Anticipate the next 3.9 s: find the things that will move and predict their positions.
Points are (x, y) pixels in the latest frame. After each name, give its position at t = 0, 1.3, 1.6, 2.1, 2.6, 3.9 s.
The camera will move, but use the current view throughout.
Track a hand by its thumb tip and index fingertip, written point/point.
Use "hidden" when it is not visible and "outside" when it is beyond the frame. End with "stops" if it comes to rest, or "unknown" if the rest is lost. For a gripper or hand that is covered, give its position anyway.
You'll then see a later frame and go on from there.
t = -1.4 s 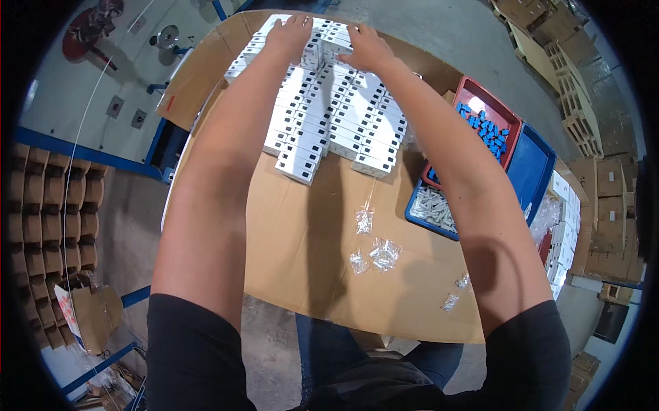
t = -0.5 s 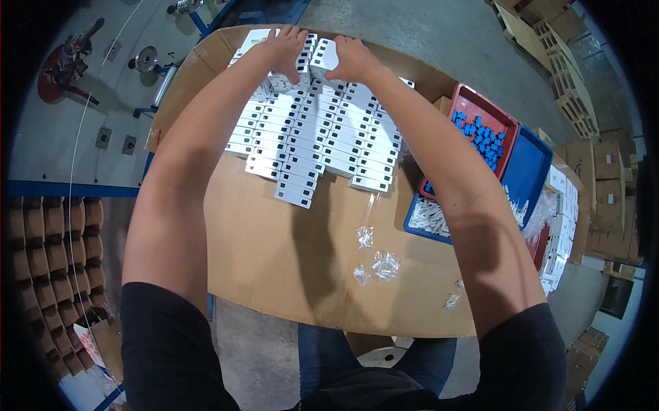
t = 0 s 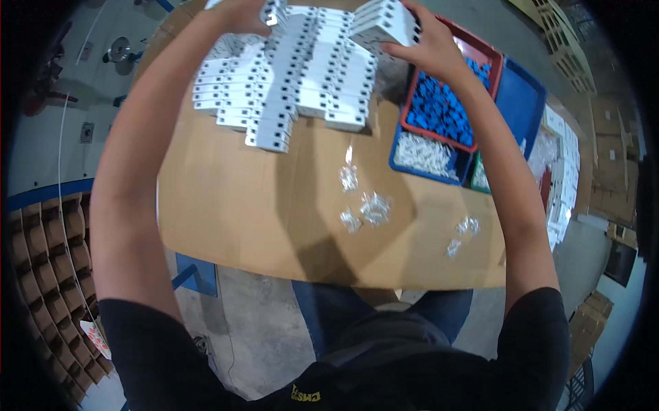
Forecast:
stack of white plastic boxes: (270, 14) (368, 226) (368, 224) (378, 239) stops
white plastic box: hidden (430, 226) (439, 229) (432, 279) (423, 280) (391, 267)
left hand: (263, 38)/outside (377, 279)/(385, 235) (388, 275)/(392, 235) (429, 265)/(438, 260) (417, 269)/(426, 261) (399, 272)/(396, 251)
right hand: (383, 49)/(399, 9) (413, 238)/(435, 223) (429, 238)/(454, 219) (425, 295)/(438, 267) (414, 290)/(424, 265) (423, 268)/(420, 262)

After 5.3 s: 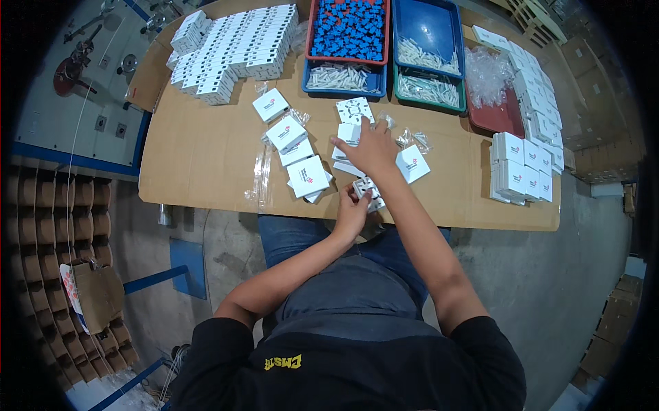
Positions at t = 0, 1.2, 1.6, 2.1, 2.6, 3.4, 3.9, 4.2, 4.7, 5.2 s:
white plastic box: (368, 193) (378, 177) stops
white plastic box: (349, 137) (357, 200) (359, 203) (360, 202) (349, 198) (332, 191) (353, 196) (382, 186) (417, 173) (417, 173)
white plastic box: hidden (352, 147) (352, 147) (352, 147) (352, 147) (352, 147) (352, 147) (352, 147) (355, 147) (343, 179)
left hand: (370, 191)/(360, 185) (340, 186)/(362, 185) (345, 191)/(364, 192) (348, 186)/(368, 175) (357, 209)/(361, 185) (325, 179)/(337, 168) (333, 176)/(354, 179) (358, 176)/(354, 164) (342, 165)/(351, 126) (323, 177)/(341, 170)
right hand: (339, 142)/(369, 121) (344, 219)/(350, 183) (352, 214)/(355, 187) (417, 179)/(432, 166) (357, 192)/(359, 186) (340, 196)/(342, 188) (373, 196)/(380, 162) (382, 206)/(392, 171) (373, 163)/(385, 140) (331, 199)/(341, 161)

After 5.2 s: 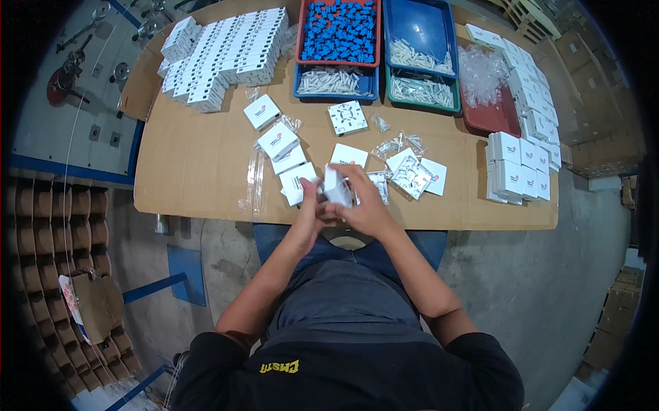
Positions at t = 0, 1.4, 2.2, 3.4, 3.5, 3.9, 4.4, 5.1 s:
white plastic box: (337, 186) (334, 206) (316, 194) (369, 192) stops
white plastic box: (347, 118) (347, 118) (347, 118) (347, 118) (350, 117) (341, 117) (340, 171) (349, 203)
white box lid with logo: hidden (364, 196) (347, 186) (438, 177) (443, 174) (446, 177) (446, 184) (446, 184)
left hand: (317, 185)/(335, 176) (343, 215)/(347, 183) (310, 181)/(318, 165) (362, 147)/(350, 125) (351, 134)/(340, 106) (343, 133)/(331, 99) (344, 184)/(340, 156) (339, 178)/(365, 184)
right hand: (325, 207)/(334, 168) (343, 196)/(353, 190) (336, 185)/(338, 178) (422, 178)/(442, 159) (431, 173)/(452, 159) (433, 167)/(452, 151) (349, 184)/(362, 153) (338, 215)/(348, 177)

